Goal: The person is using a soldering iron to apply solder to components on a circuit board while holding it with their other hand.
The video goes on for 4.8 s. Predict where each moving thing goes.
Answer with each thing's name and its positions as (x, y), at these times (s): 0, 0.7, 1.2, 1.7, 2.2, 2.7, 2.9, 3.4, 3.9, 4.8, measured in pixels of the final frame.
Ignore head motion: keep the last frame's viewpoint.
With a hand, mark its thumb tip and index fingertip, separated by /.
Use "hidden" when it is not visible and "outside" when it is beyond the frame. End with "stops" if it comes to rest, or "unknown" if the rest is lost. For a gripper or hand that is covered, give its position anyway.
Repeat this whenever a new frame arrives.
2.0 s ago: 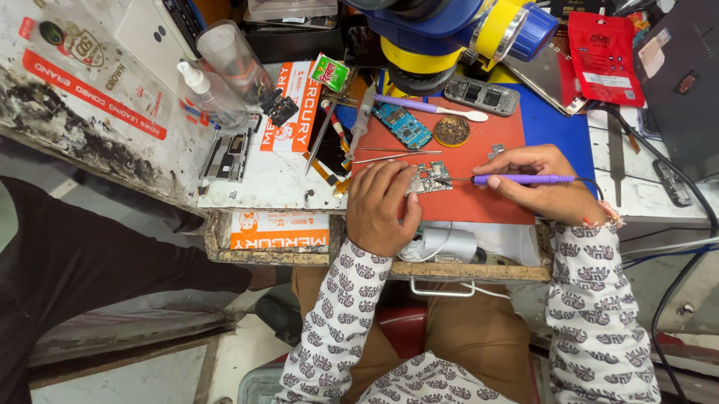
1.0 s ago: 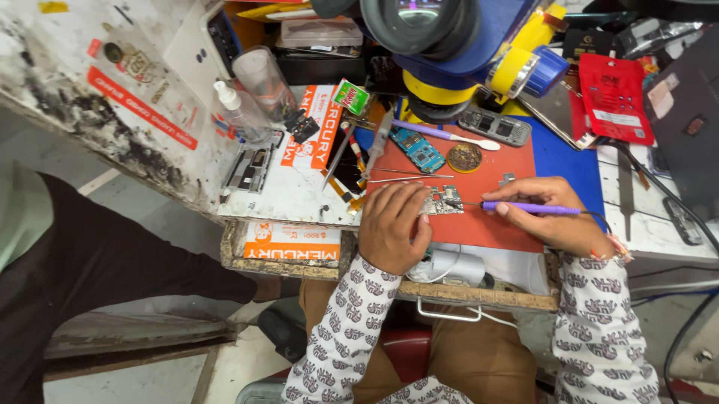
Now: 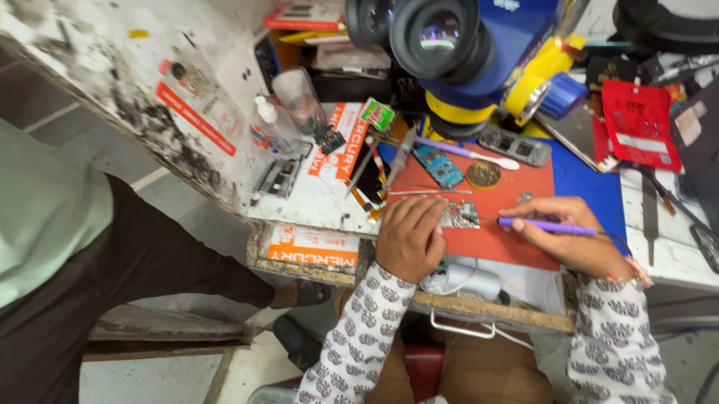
left hand: (436, 229)/(443, 199) (436, 225)/(441, 197) (450, 257)/(403, 183) (441, 238)/(441, 213) (427, 230)/(427, 206) (430, 235)/(433, 211) stops

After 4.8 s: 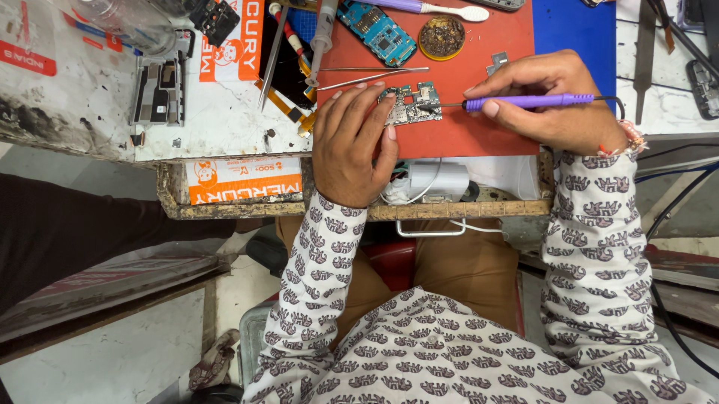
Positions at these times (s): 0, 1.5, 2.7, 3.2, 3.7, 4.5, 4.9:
purple soldering iron: (525, 102) (526, 103) (524, 100) (525, 103) (526, 101) (523, 105) (535, 121)
right hand: (485, 106)/(476, 96) (487, 105)/(478, 97) (484, 107)/(475, 97) (485, 108)/(476, 98) (487, 110)/(478, 100) (485, 115)/(473, 104) (499, 123)/(487, 114)

